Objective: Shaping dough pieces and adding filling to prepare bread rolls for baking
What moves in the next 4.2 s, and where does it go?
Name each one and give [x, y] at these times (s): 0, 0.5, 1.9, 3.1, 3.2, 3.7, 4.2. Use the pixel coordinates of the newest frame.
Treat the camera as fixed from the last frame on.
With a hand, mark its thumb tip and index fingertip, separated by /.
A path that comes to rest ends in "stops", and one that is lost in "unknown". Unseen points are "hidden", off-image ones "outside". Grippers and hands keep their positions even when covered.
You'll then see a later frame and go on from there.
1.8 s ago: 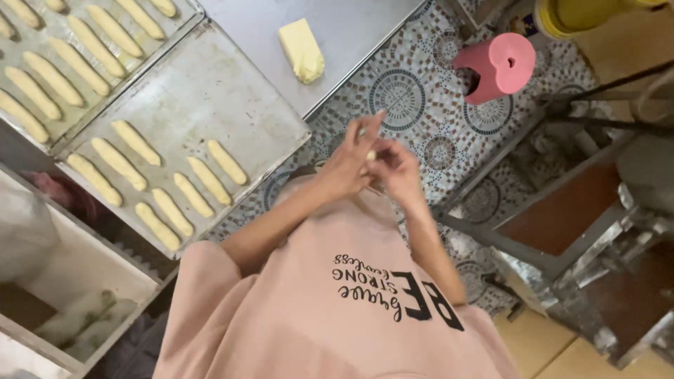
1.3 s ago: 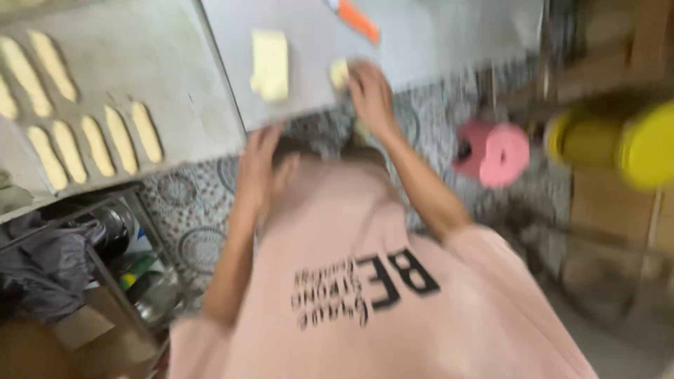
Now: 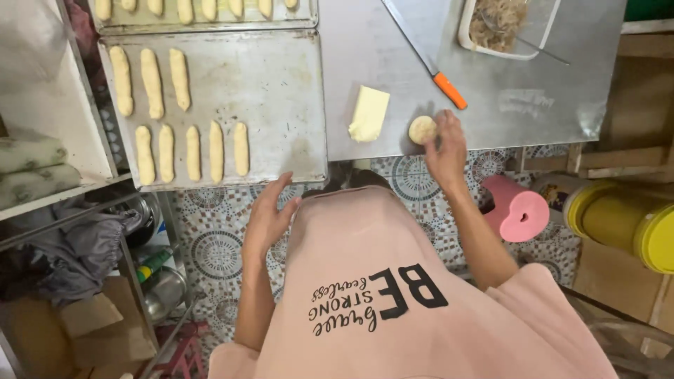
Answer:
round dough piece: [422, 130] [423, 134] outside outside outside outside outside
left hand: [298, 200]/[291, 172] [300, 188]/[297, 159] outside outside outside outside outside
right hand: [420, 140]/[435, 114] [413, 141]/[429, 131] [188, 151]/[206, 156] outside outside outside outside

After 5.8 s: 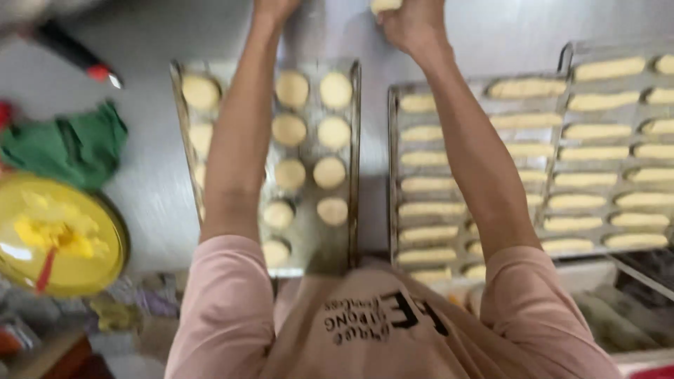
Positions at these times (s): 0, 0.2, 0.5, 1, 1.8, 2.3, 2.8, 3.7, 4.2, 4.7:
round dough piece: [385, 4] [369, 177] [342, 257] [334, 253] [323, 257] stops
right hand: [384, 16]/outside [364, 182]/[368, 158] [335, 259]/[351, 245] [329, 259]/[343, 247] [308, 241]/[324, 206] [290, 265]/[299, 227] [241, 256]/[259, 212] [255, 126]/[281, 79] [296, 163]/[312, 117] [416, 227]/[419, 196]

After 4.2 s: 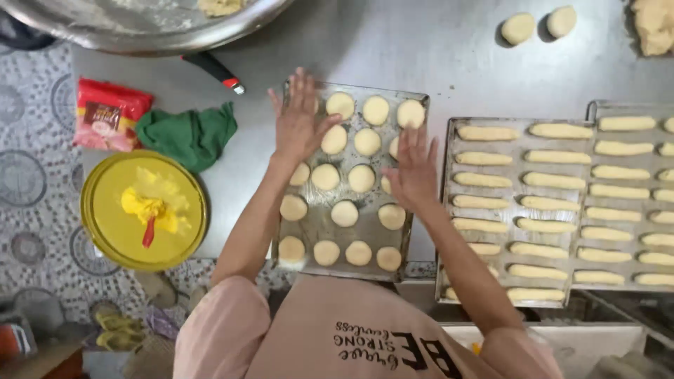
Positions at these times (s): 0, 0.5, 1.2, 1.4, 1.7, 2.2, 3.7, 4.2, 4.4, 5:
left hand: [347, 122]/[320, 79] [365, 173]/[345, 142] [232, 314]/[233, 294] [204, 309]/[210, 292] [171, 308]/[179, 291] outside outside outside outside outside
right hand: [380, 165]/[401, 128] [480, 230]/[483, 203] [393, 263]/[399, 240] [335, 277]/[342, 253] [279, 262]/[284, 239] [38, 213]/[54, 192] unknown

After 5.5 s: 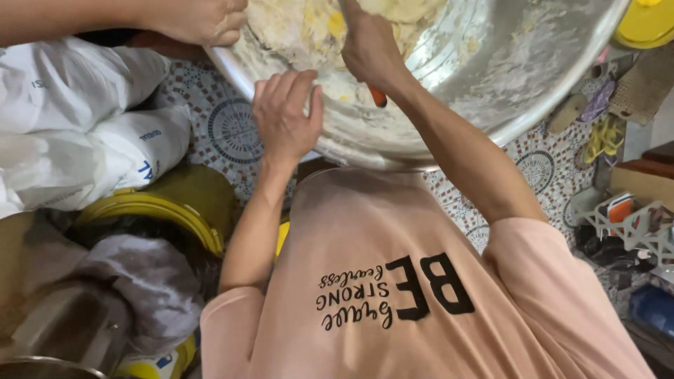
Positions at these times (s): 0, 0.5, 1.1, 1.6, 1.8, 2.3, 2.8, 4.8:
long knife with orange handle: [360, 47] [354, 50] [356, 88] [502, 70] [548, 1] outside outside [564, 34]
large lump of dough: [337, 26] [337, 26] [337, 26] [337, 26] [374, 18] [382, 10] [447, 41] [410, 36]
left hand: [317, 83]/[316, 74] [315, 78]/[309, 70] [310, 78]/[307, 73] [332, 74]/[320, 53] [384, 31]/outside [392, 27]/outside [456, 65]/[478, 33] [353, 19]/outside
right hand: [364, 44]/outside [353, 50]/[338, 33] [344, 92]/[342, 63] [510, 72]/[478, 66] [547, 1]/[549, 4] outside outside [533, 21]/[537, 40]

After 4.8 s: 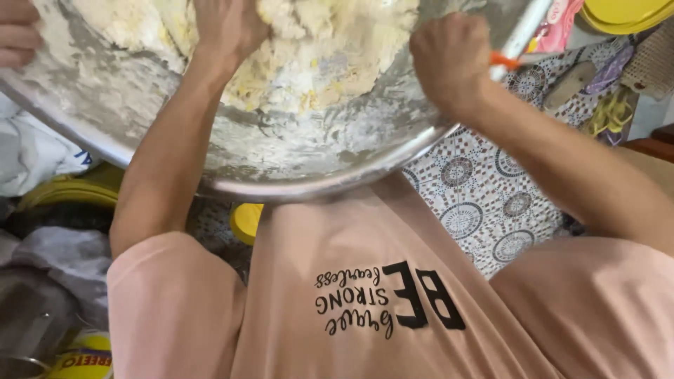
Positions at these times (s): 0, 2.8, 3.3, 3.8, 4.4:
long knife with orange handle: [484, 57] hidden hidden outside hidden
large lump of dough: [316, 47] [346, 28] [349, 60] stops
left hand: [237, 34]/outside [363, 58]/[339, 22] [330, 252]/[323, 231] [421, 249]/[404, 234] [488, 202]/[466, 183]

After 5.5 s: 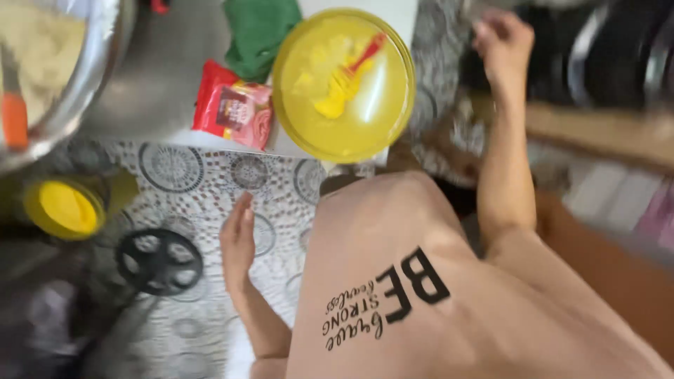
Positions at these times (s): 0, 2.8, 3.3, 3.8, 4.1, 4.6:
left hand: [250, 213]/[250, 197] outside outside unknown
right hand: [481, 30]/[482, 21] outside unknown

